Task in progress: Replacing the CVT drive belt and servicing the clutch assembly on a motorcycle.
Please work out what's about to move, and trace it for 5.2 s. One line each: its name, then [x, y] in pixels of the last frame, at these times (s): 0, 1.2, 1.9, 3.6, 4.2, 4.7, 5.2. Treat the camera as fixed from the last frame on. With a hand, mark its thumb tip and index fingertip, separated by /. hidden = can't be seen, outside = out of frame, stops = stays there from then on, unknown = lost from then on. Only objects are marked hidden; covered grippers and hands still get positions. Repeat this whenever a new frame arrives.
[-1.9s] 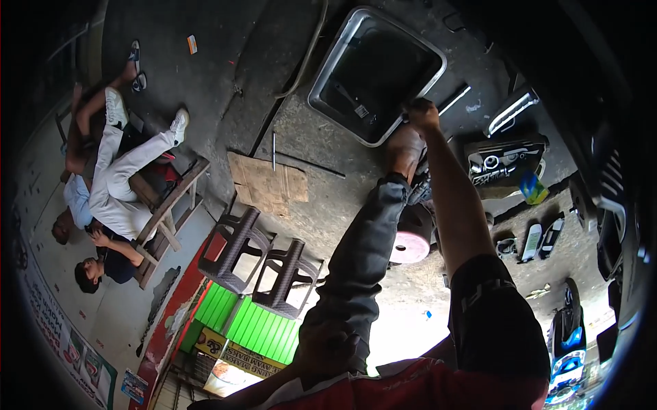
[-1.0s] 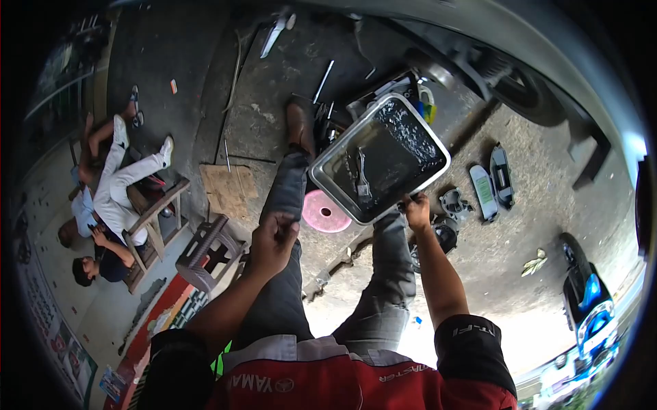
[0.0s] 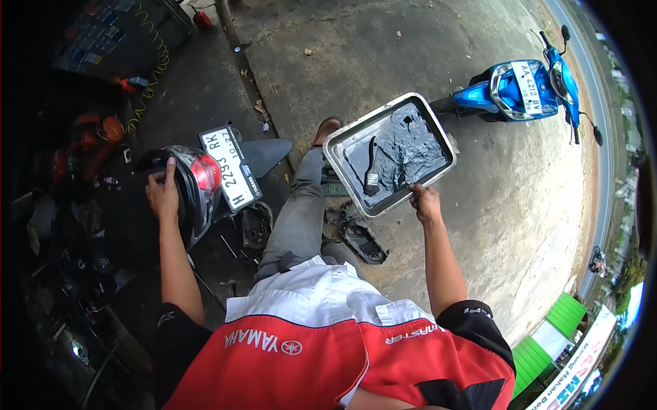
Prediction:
metal wash tray with a brush in it: [389, 154] [143, 17] [35, 131] hidden hidden hidden hidden
left hand: [173, 163]/[162, 175] [190, 177]/[192, 197] [122, 193]/[123, 205] [109, 75]/[114, 83] outside outside [397, 32]/[395, 27]
right hand: [413, 184]/[414, 187] outside [42, 113]/[43, 113] [79, 128]/[80, 129] [123, 151]/[123, 152] [268, 108]/[268, 117] [302, 197]/[299, 204]

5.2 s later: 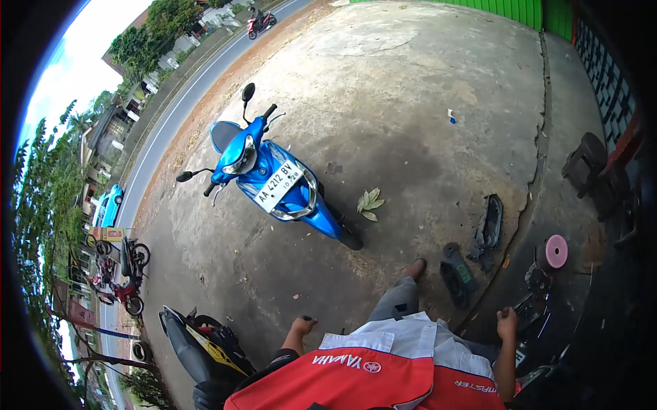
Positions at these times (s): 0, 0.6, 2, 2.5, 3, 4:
left hand: [321, 317]/[315, 318] [454, 152]/[451, 153] unknown
right hand: [499, 314]/[504, 311] [526, 356]/[530, 357] [569, 259]/[566, 252] [605, 186]/[601, 181] [574, 264]/[567, 262] [526, 264]/[523, 269]

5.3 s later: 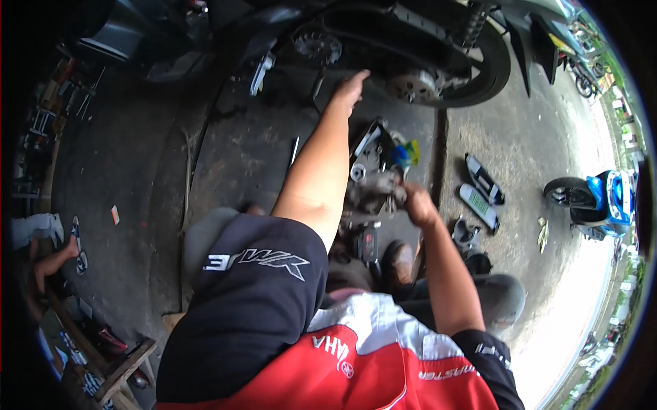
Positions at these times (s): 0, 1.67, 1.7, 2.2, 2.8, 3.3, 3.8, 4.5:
dark grey CVT case cover: [478, 265] [478, 265] [478, 265] [470, 280] [479, 275] [587, 239] hidden hidden
dirty grey rag: [374, 191] hidden hidden hidden [324, 208] [324, 208] [324, 208] hidden
left hand: [369, 69]/[361, 78] [254, 119]/[249, 103] [259, 116]/[255, 99] [237, 150]/[238, 123] [293, 150]/[299, 124] [331, 110]/[322, 116] [634, 207]/[614, 222] [600, 77]/[585, 83]
right hand: [394, 192]/[394, 183] [432, 284]/[431, 281] [434, 281]/[432, 279] [483, 278]/[477, 279] [492, 288]/[489, 287] [578, 255]/[576, 256] [640, 236]/[638, 232] unknown

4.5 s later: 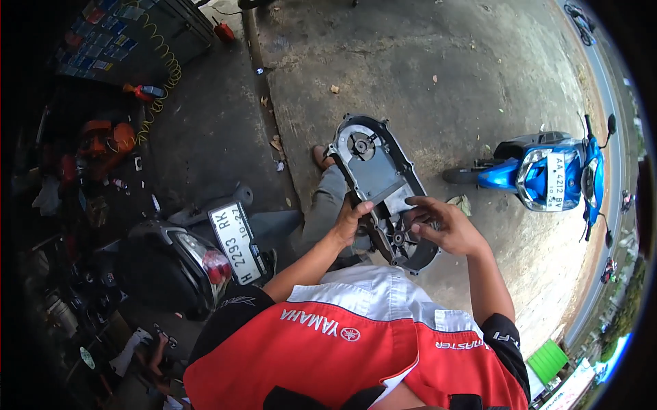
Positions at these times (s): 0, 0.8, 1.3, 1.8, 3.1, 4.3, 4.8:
dark grey CVT case cover: [382, 192] [193, 70] [221, 63] [219, 69] [220, 61] [215, 69] [214, 77]
red oil bottle with spout: [224, 32] [224, 32] [220, 20] [231, 39] [241, 44] [220, 29] [223, 31]
left hand: [369, 203]/[371, 184] [197, 89]/[204, 97] [230, 59]/[236, 74] [233, 63]/[232, 83] [238, 56]/[234, 77] [231, 64]/[234, 84] [226, 94]/[238, 83]
right hand: [416, 228]/[412, 204] [326, 29]/[328, 30] [228, 22]/[226, 16] [248, 33]/[242, 35] [254, 35]/[251, 41] [229, 28]/[227, 20] outside

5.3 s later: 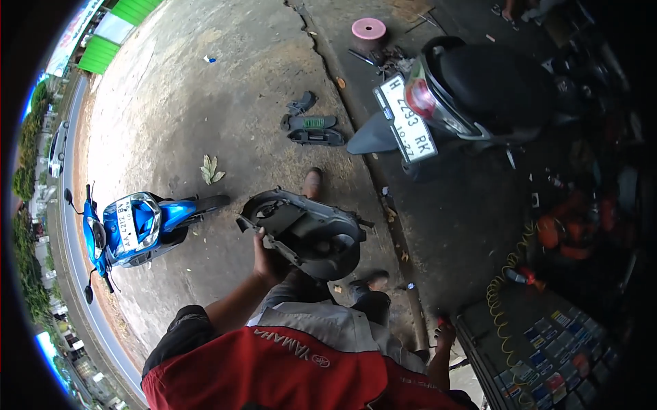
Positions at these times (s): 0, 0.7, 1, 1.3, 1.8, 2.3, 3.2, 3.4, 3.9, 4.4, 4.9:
dark grey CVT case cover: [304, 232] [232, 33] outside outside [448, 46] [442, 69] stops
left hand: [263, 229]/[300, 232] [200, 40]/[220, 45] outside outside [447, 48]/[439, 49] [439, 70]/[435, 74] outside [450, 17]/[453, 24] [440, 22]/[450, 29] [460, 46]/[461, 50] [447, 55]/[449, 59]
right hand: [441, 324]/[442, 322] [355, 77]/[365, 78] [389, 44]/[392, 48] [389, 60]/[393, 61] [374, 66]/[372, 70] [337, 38]/[328, 40] [331, 53]/[325, 51] [381, 68]/[383, 74] [404, 75]/[403, 78] [394, 68]/[396, 74] [384, 102]/[374, 107]

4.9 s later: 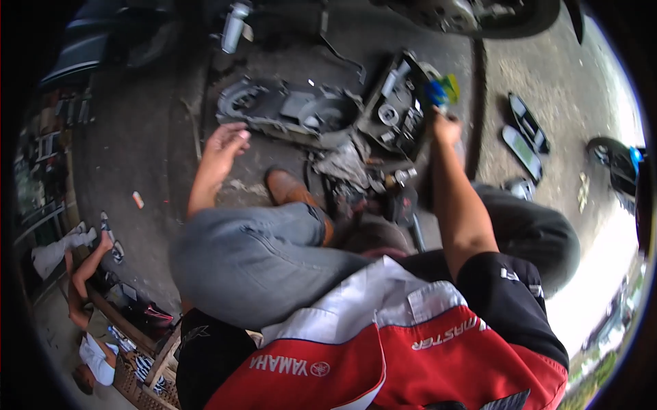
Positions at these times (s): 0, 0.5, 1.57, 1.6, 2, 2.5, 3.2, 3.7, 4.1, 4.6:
green and blue plastic packet: [441, 91] [415, 72] [272, 155] [272, 154] [269, 152] [261, 148] [256, 159] [229, 155] [219, 148] [222, 145]
left hand: [248, 132]/[249, 125] [286, 116]/[285, 106] [279, 129]/[278, 130] [278, 129]/[277, 129] [274, 121]/[276, 116] [276, 122]/[278, 119] [266, 117]/[273, 114] [245, 121]/[257, 118] [244, 123]/[255, 119] [249, 121]/[260, 118]
right hand: [432, 111]/[446, 117] [423, 82]/[425, 83] [285, 132]/[292, 126] [284, 133]/[291, 127] [285, 125]/[290, 117] [285, 121]/[280, 112] [286, 118]/[278, 105] [313, 11]/[309, 3] [318, 1]/outside outside

